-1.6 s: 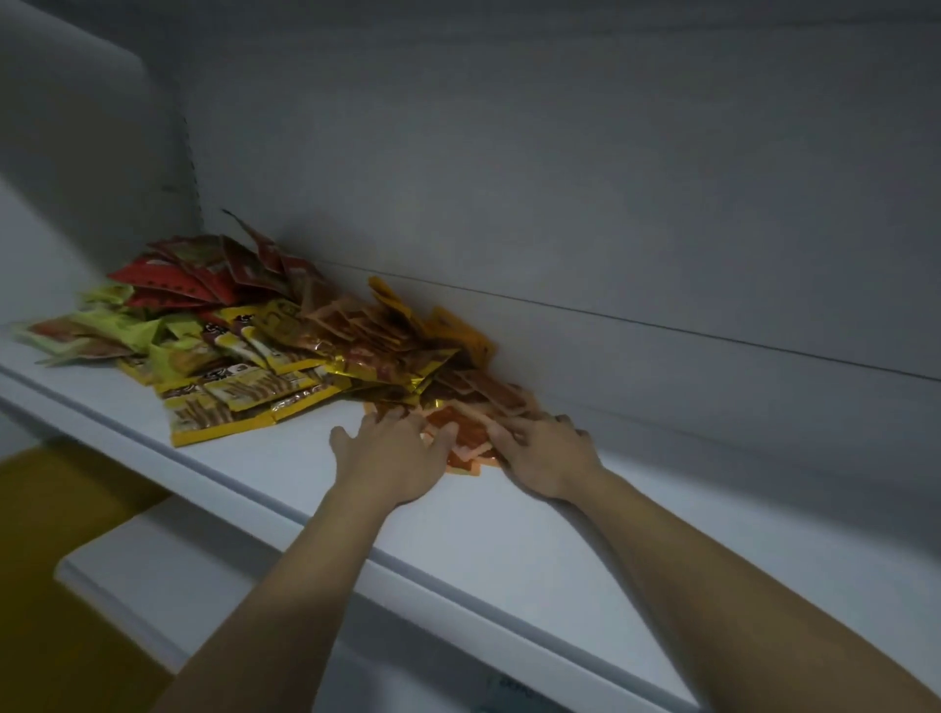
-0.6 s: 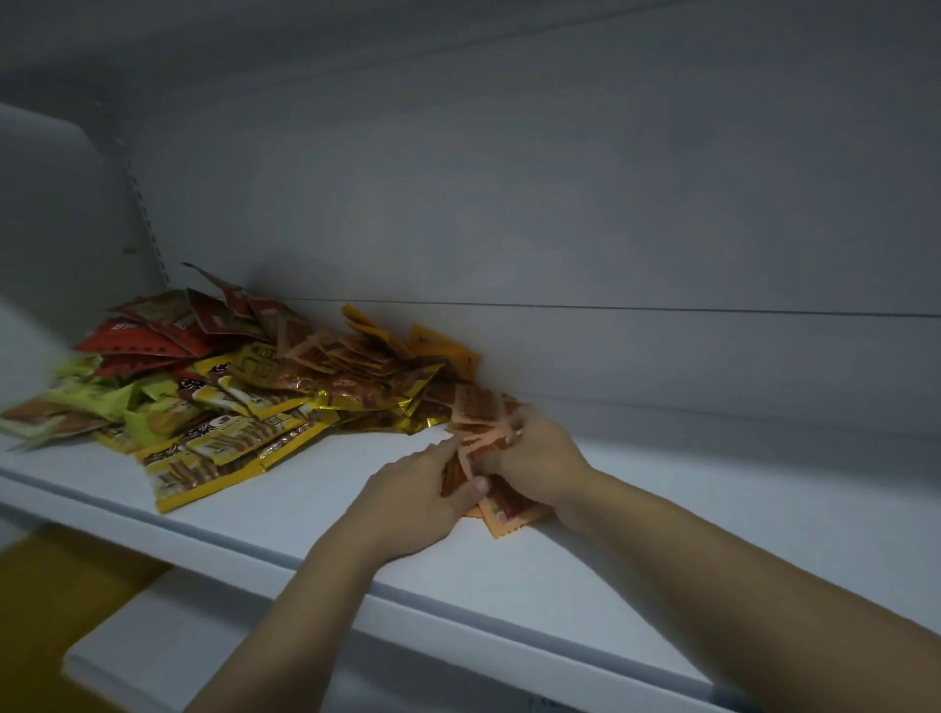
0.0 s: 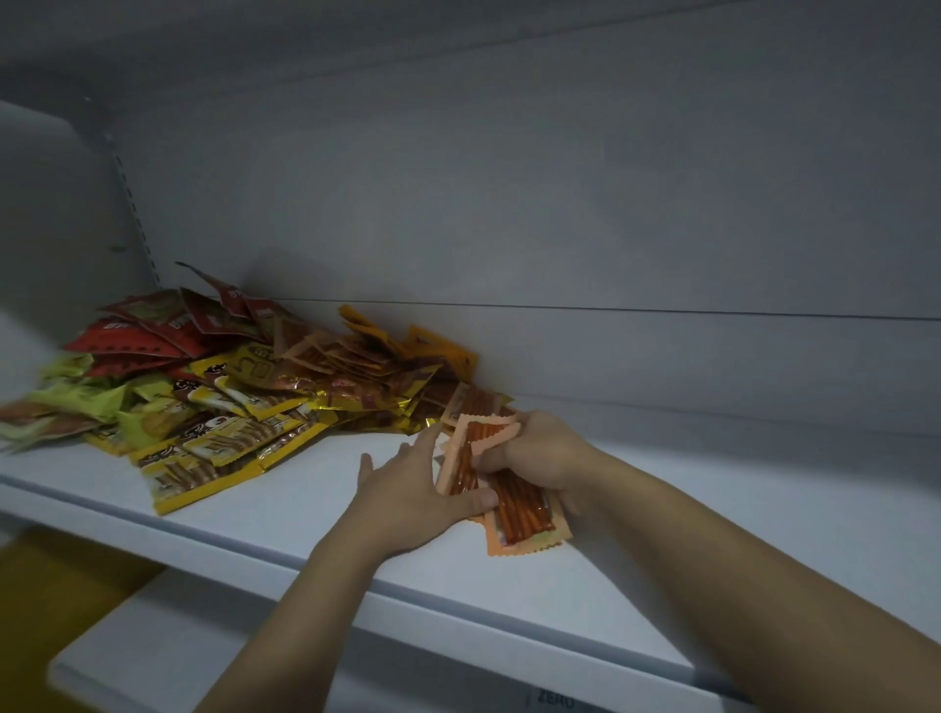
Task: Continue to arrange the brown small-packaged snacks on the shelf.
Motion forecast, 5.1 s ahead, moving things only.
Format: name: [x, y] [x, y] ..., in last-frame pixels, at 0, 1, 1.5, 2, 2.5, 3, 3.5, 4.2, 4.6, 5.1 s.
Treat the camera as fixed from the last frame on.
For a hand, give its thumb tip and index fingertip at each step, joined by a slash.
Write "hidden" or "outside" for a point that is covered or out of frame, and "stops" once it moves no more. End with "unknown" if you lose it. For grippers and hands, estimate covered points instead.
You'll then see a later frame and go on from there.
stack of orange-brown snack packets: [507, 485] [509, 395] [601, 399] [600, 397] [593, 402] [607, 388] [599, 406] [599, 418] [609, 407] [605, 412]
orange-brown snack packet: hidden hidden [475, 401] [475, 401] [486, 398] [561, 371] hidden hidden hidden hidden
orange-brown snack packet: hidden hidden hidden hidden hidden [461, 390] [512, 410] [524, 431] [564, 391] hidden
left hand: [496, 485]/[451, 416] [525, 462]/[492, 391] [594, 431]/[585, 406] [604, 450]/[580, 419] [501, 398]/[462, 373] [557, 372]/[560, 393] [514, 416]/[483, 400] [545, 455]/[513, 420] [564, 381]/[561, 391] [489, 408]/[464, 393]
right hand: [470, 463]/[473, 444] [495, 390]/[500, 368] [588, 375]/[599, 363] [568, 408]/[577, 393] [568, 415]/[579, 393] [580, 396]/[577, 382] [578, 409]/[591, 372] [578, 418]/[574, 403] [585, 408]/[585, 385] [586, 404]/[590, 380]

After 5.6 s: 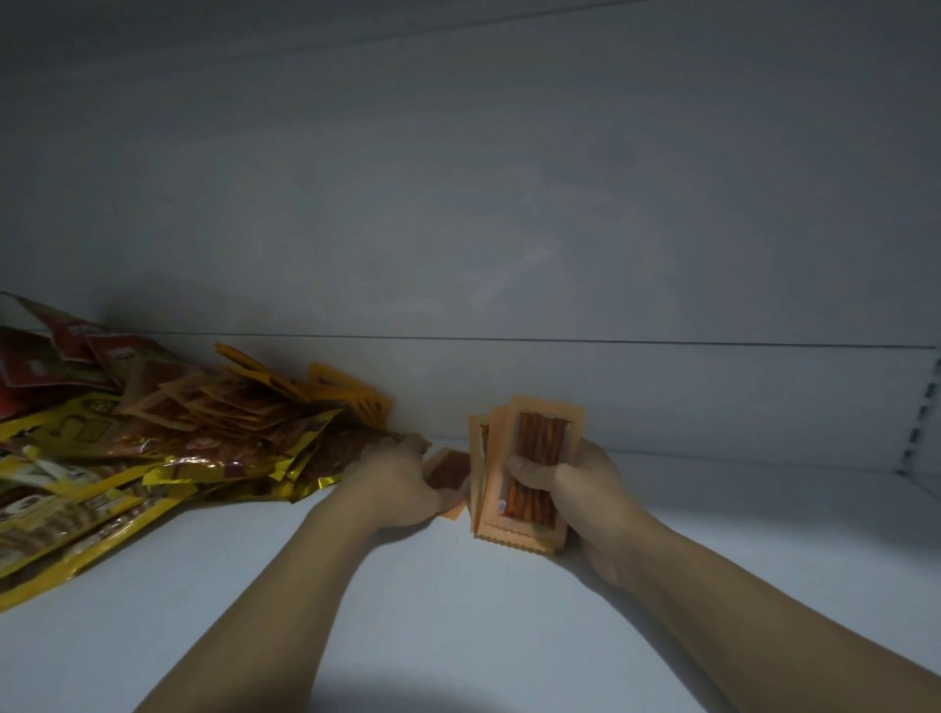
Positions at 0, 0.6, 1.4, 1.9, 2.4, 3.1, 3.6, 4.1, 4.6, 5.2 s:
stack of orange-brown snack packets: [528, 473] [528, 454] [516, 449] [518, 451] [526, 455] [526, 453] [562, 446] [765, 362] outside hidden
orange-brown snack packet: [447, 475] [462, 424] hidden hidden hidden hidden hidden hidden hidden hidden
small stack of orange-brown snack packets: hidden hidden hidden hidden hidden [475, 455] [464, 445] [603, 402] outside hidden
left hand: [460, 494]/[427, 453] [470, 470]/[474, 439] [514, 477]/[514, 436] [517, 476]/[512, 441] [512, 475]/[514, 443] [515, 469]/[507, 433] [479, 464]/[478, 442] [607, 410]/[597, 387] outside unknown
right hand: [505, 460]/[504, 448] [514, 455]/[507, 429] [521, 469]/[517, 433] [524, 462]/[527, 437] [546, 466]/[539, 435] [544, 472]/[541, 440] [544, 458]/[550, 434] [738, 370]/[749, 332] outside unknown

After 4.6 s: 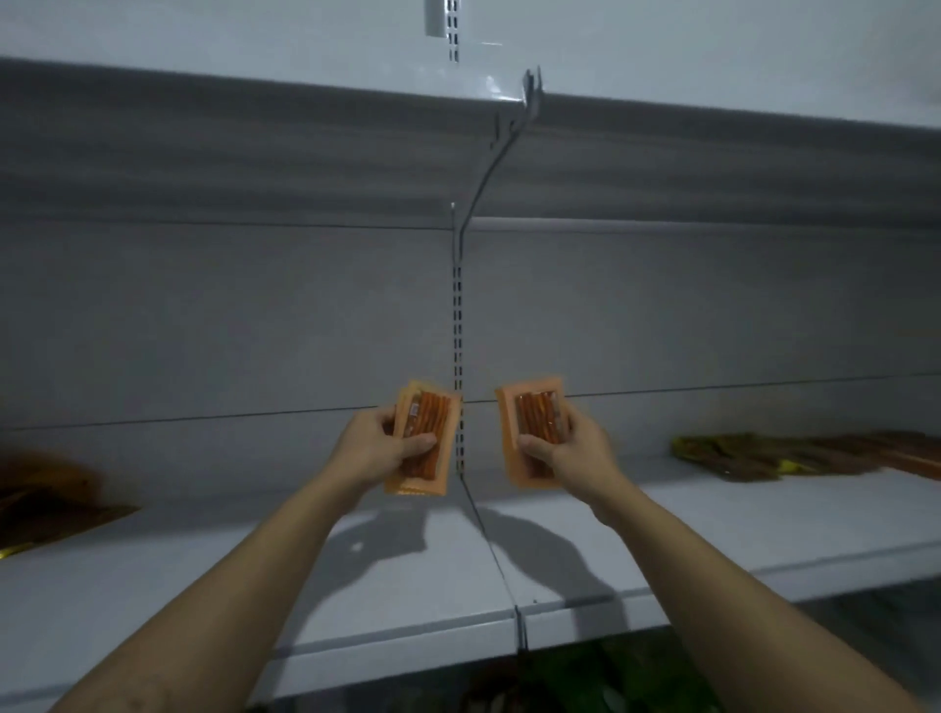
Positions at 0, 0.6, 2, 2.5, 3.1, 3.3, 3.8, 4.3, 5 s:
stack of orange-brown snack packets: [535, 431] outside outside outside [930, 401] [922, 406] [930, 416] outside [930, 414]
small stack of orange-brown snack packets: [425, 438] [818, 466] hidden hidden hidden hidden hidden hidden hidden
orange-brown snack packet: hidden hidden hidden outside outside outside [934, 436] outside outside
left hand: [433, 440]/[429, 430] [826, 460]/[828, 451] outside outside [935, 395]/[930, 397] [929, 398]/[920, 401] [940, 407]/[927, 409] outside/[940, 406] outside/[932, 408]
right hand: [516, 438]/[527, 416] outside outside outside outside [940, 420]/[940, 413] [919, 437]/[928, 434] outside [939, 435]/[938, 427]

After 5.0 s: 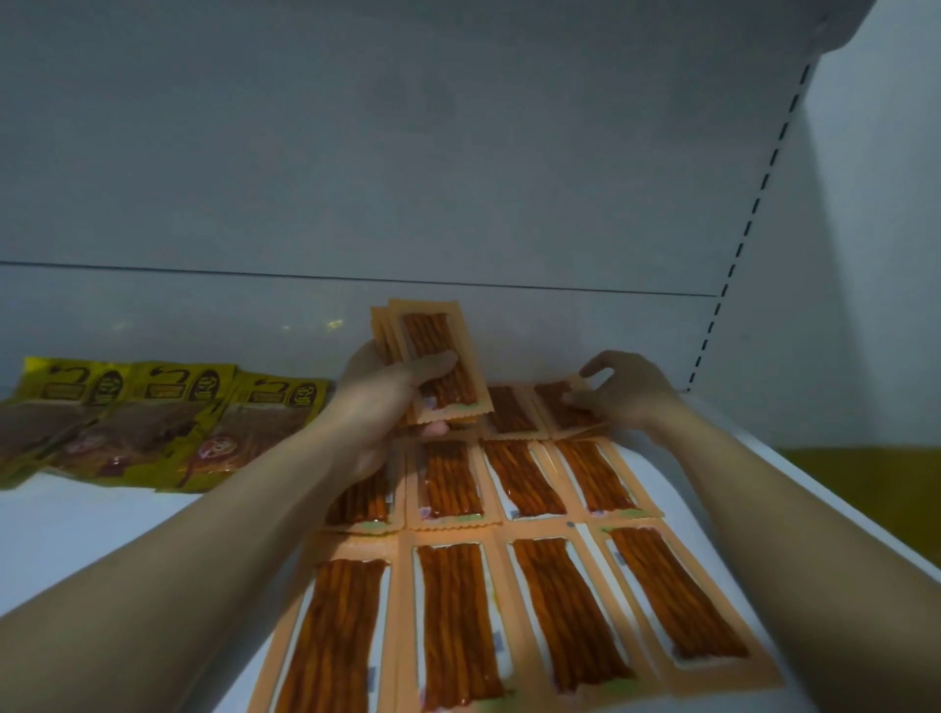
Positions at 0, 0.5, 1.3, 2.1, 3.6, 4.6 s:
stack of orange-brown snack packets: [434, 362] [432, 366] [461, 377] [447, 385] [487, 395] [183, 537]
orange-brown snack packet: hidden hidden [501, 372] [532, 473] [546, 487] [546, 487]
left hand: [458, 357]/[455, 349] [455, 362]/[453, 355] [474, 377]/[492, 369] [454, 379]/[456, 371] [511, 393]/[498, 381] [222, 540]/[201, 479]
right hand: [559, 393]/[581, 377] [515, 406]/[513, 376] [505, 365]/[509, 357] [529, 457]/[554, 476] [541, 345]/[548, 381] [351, 559]/[366, 484]

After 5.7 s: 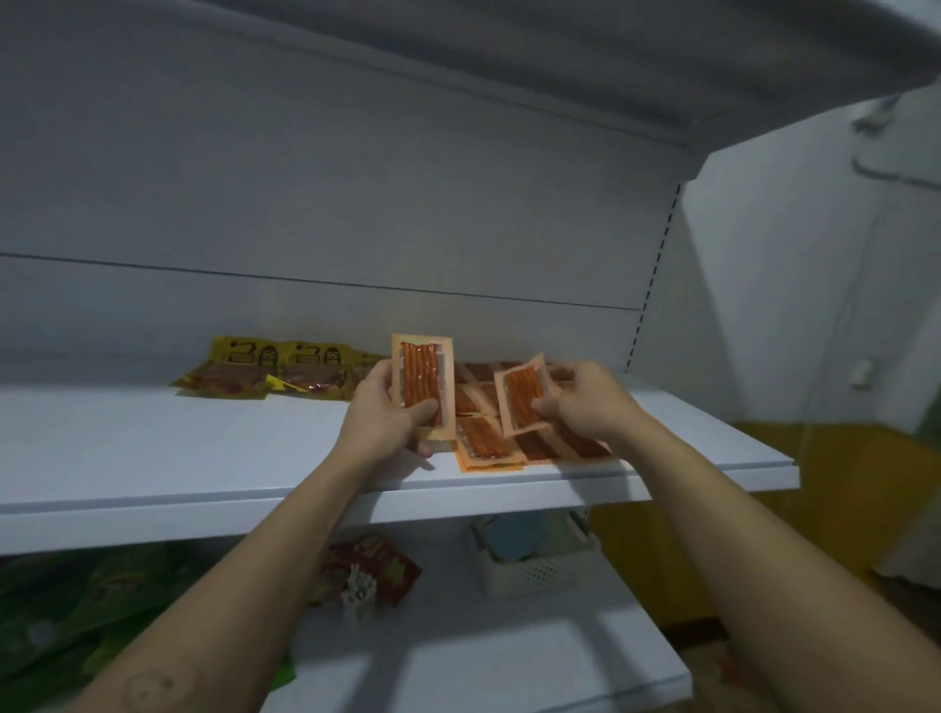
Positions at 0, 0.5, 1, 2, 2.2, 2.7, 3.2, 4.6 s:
stack of orange-brown snack packets: [423, 385] [461, 397] [550, 341] [553, 432] [553, 432] hidden hidden hidden
orange-brown snack packet: [523, 394] [569, 437] hidden hidden hidden hidden hidden hidden
left hand: [432, 405]/[420, 375] [468, 395]/[445, 387] [525, 366]/[528, 370] [557, 439]/[548, 416] [554, 437]/[548, 412] [432, 434]/[400, 403] outside outside
right hand: [531, 398]/[532, 375] [539, 430]/[569, 423] [552, 350]/[559, 344] [586, 427]/[572, 428] [589, 430]/[570, 415] [471, 429]/[456, 372] outside outside

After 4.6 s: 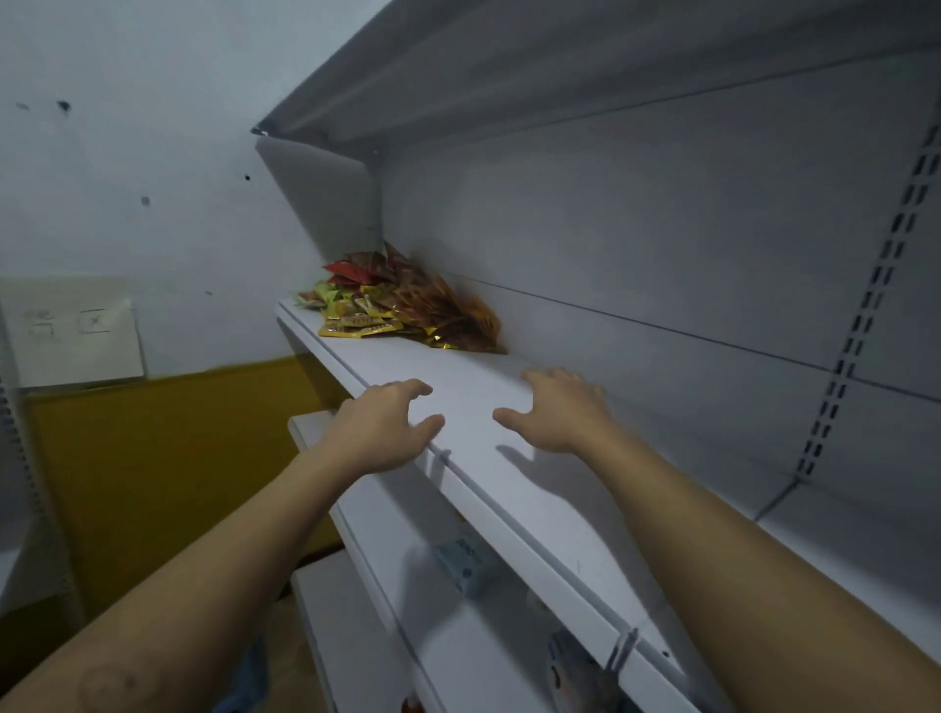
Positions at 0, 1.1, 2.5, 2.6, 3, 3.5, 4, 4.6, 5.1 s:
small bunch of orange snack packets: [482, 319] [470, 309] [522, 312] [534, 317] [543, 351] [539, 358] [550, 361] [544, 361] [567, 337]
left hand: [444, 412]/[430, 383] [452, 322]/[455, 308] [541, 314]/[542, 317] [554, 324]/[563, 327] [542, 367]/[570, 364] [548, 369]/[557, 368] [552, 376]/[561, 370] [548, 387]/[558, 371] [580, 361]/[572, 340]
right hand: [494, 407]/[523, 369] [469, 329]/[491, 315] [515, 344]/[535, 325] [535, 339]/[553, 324] [565, 377]/[575, 372] [555, 383]/[569, 375] [576, 385]/[583, 382] [568, 387]/[574, 380] [593, 360]/[596, 351]

